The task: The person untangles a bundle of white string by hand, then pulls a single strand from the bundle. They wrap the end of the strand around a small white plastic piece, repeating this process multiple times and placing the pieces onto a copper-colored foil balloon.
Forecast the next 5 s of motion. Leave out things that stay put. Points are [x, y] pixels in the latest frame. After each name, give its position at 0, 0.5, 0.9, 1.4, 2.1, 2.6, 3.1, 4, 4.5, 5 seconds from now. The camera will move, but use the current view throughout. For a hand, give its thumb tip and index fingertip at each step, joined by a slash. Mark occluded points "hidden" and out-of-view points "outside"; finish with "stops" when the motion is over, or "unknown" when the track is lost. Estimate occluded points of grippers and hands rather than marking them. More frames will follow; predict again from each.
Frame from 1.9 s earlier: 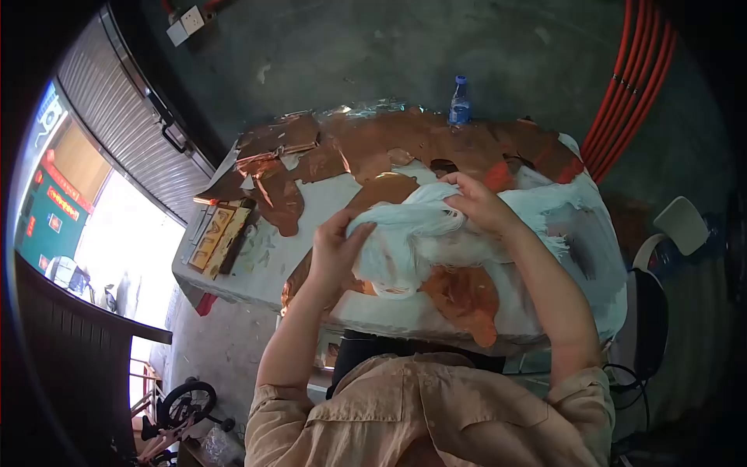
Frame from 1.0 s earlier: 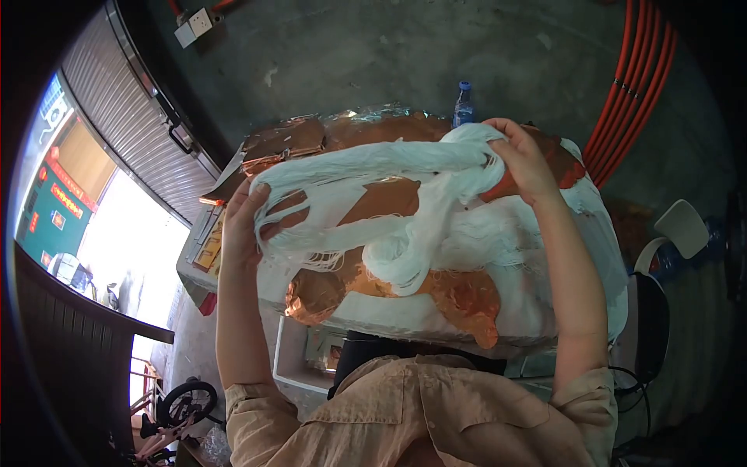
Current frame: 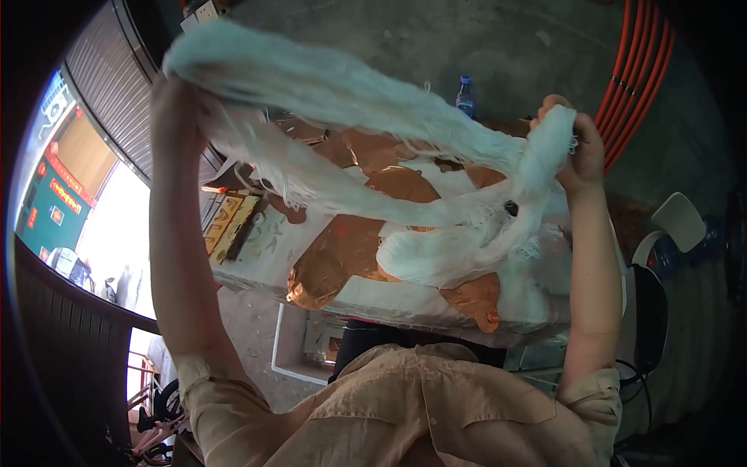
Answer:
bundle of white string: [438, 175] [381, 194] [328, 365] [337, 285] [448, 416] [444, 353] [435, 357] [423, 360] [412, 357] [414, 355]
single white string strand: hidden hidden hidden hidden hidden hidden hidden hidden [386, 343] [317, 291]
right hand: [569, 112]/[549, 100] [457, 196]/[421, 180] [379, 391]/[352, 360] [486, 278]/[481, 255] unknown

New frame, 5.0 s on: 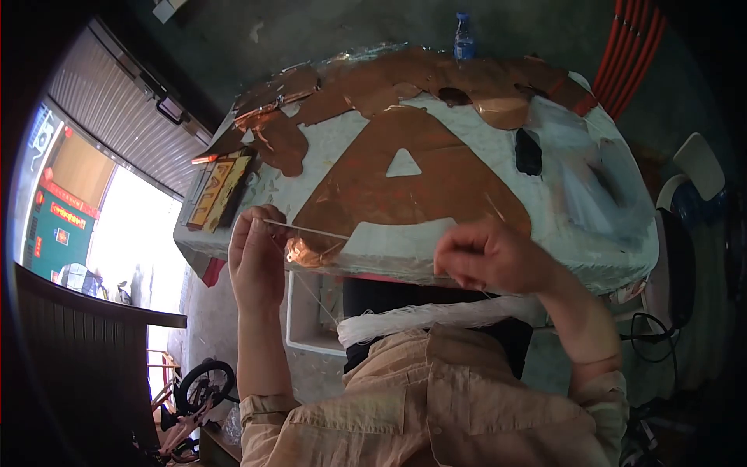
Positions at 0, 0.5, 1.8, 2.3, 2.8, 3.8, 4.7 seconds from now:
single white string strand: [309, 231] [481, 81] [416, 202] [439, 187] [474, 135] [472, 129] [477, 117]
left hand: [258, 220]/[269, 219] [289, 178]/[297, 197] [385, 215]/[388, 163] [426, 169]/[433, 183] [468, 117]/[471, 131] [465, 122]/[470, 139] [467, 135]/[467, 151]
right hand: [443, 265]/[443, 273] [659, 60]/[644, 42] [436, 174]/[434, 196] [455, 196]/[447, 205] [492, 128]/[484, 138] [487, 120]/[476, 128] [500, 106]/[475, 118]

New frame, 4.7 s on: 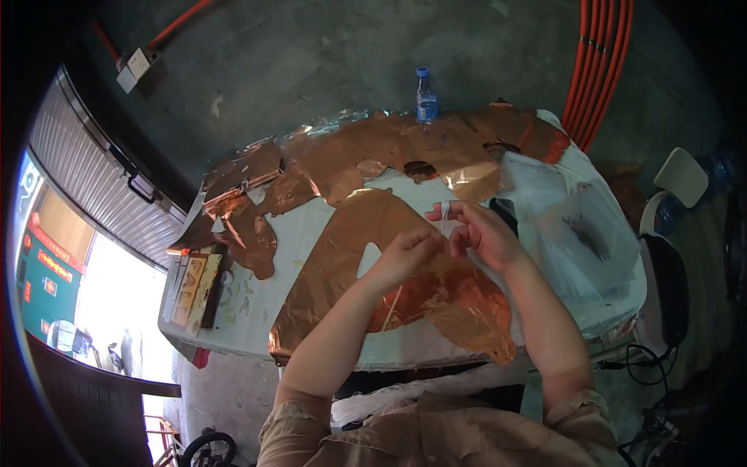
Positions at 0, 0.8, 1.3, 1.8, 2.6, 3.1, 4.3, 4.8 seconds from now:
copper foil letter A balloon: [388, 292] [388, 292] [388, 292] [388, 292] [388, 292] [388, 292] [361, 323] [371, 284]
single white string strand: [445, 212] [446, 222] [441, 222] [437, 239] [436, 238] [440, 228] [386, 289] [286, 302]
left hand: [436, 233]/[437, 249] [436, 232]/[438, 249] [442, 237]/[447, 247] [428, 224]/[436, 233] [433, 243]/[430, 239] [432, 233]/[439, 233] [375, 299]/[371, 291] [222, 312]/[219, 310]
right hand: [469, 200]/[443, 218] [465, 204]/[440, 223] [456, 209]/[434, 220] [450, 223]/[435, 234] [441, 246]/[438, 239] [445, 232]/[437, 239] [427, 340]/[436, 311] [451, 285]/[464, 275]

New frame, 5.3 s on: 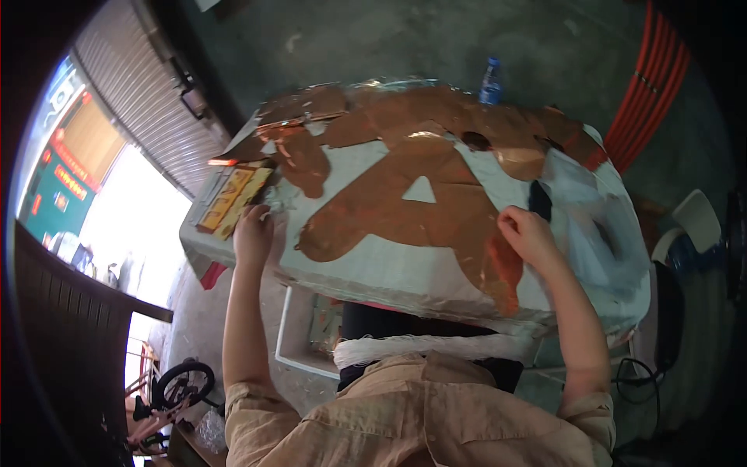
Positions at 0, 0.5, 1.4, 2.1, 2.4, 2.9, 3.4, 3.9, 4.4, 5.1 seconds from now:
single white string strand: [264, 215] [272, 198] stops
single white string strand: hidden hidden [402, 326] [320, 298] [374, 324] [402, 263] [404, 248] [420, 216] [422, 242] [413, 252]
left hand: [267, 218]/[267, 210] [366, 313]/[369, 307] [376, 325]/[377, 325] [201, 241]/[205, 236] [384, 265]/[394, 252] [403, 264]/[407, 237] [388, 244]/[394, 246] [427, 245]/[433, 260] [413, 227]/[418, 241] [402, 246]/[404, 267]
right hand: [505, 222]/[508, 221] [499, 240]/[504, 241] [497, 276]/[504, 270] [554, 391]/[556, 384] [487, 340]/[490, 328] [413, 256]/[418, 270] [413, 246]/[408, 259] [426, 205]/[415, 215] [429, 226]/[422, 235] [421, 234]/[407, 232]

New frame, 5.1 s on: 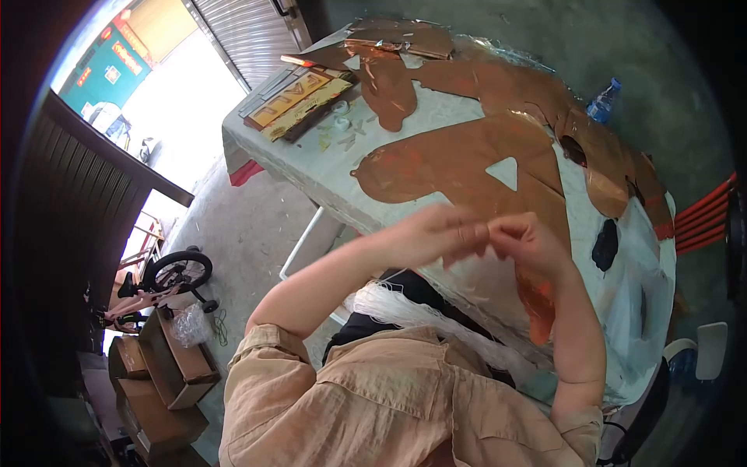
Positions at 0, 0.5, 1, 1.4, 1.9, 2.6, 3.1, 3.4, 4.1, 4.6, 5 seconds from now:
single white string strand: [487, 239] [509, 197] [498, 234] [514, 193] [501, 214] [497, 207] [492, 203] [490, 218] [486, 231] stops
left hand: [484, 229]/[474, 252] [497, 227]/[488, 238] [494, 195]/[492, 212] [502, 215]/[494, 228] [491, 198]/[489, 209] [492, 204]/[488, 211] [486, 220]/[483, 217] [482, 224]/[481, 210] [482, 233]/[480, 223] [479, 233]/[476, 225] [478, 231]/[471, 227]
right hand: [501, 223]/[487, 213] [534, 220]/[498, 206] [513, 234]/[490, 223] [526, 216]/[502, 213] [521, 215]/[496, 217] [507, 210]/[489, 205] [502, 215]/[489, 204] [496, 227]/[487, 225] [503, 205]/[485, 232] [506, 201]/[481, 234] [508, 199]/[484, 223]

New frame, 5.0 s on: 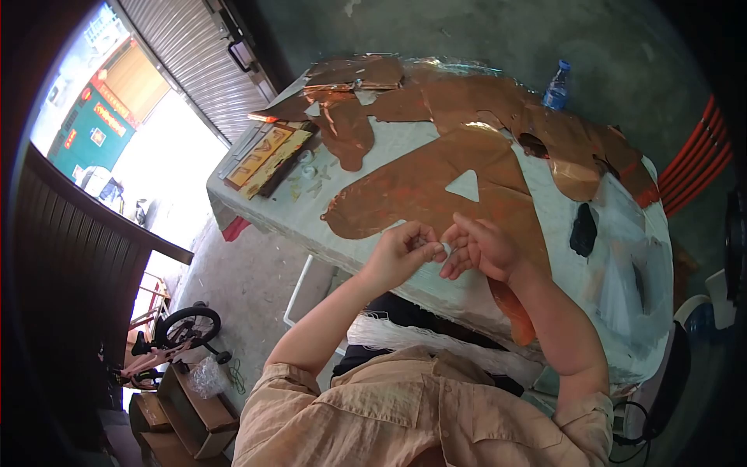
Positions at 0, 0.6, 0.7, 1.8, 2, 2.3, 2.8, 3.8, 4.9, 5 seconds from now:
single white string strand: [445, 250] [296, 183] stops
left hand: [439, 249]/[433, 247] [286, 179]/[285, 178] [284, 181]/[284, 177] [295, 177]/[292, 178] [294, 176]/[295, 176] [281, 182]/[281, 171] [412, 327]/[417, 324] [438, 344]/[447, 332] [457, 338]/[457, 335] [458, 337]/[457, 335]
right hand: [461, 213]/[443, 241] [466, 211]/[453, 218] stops

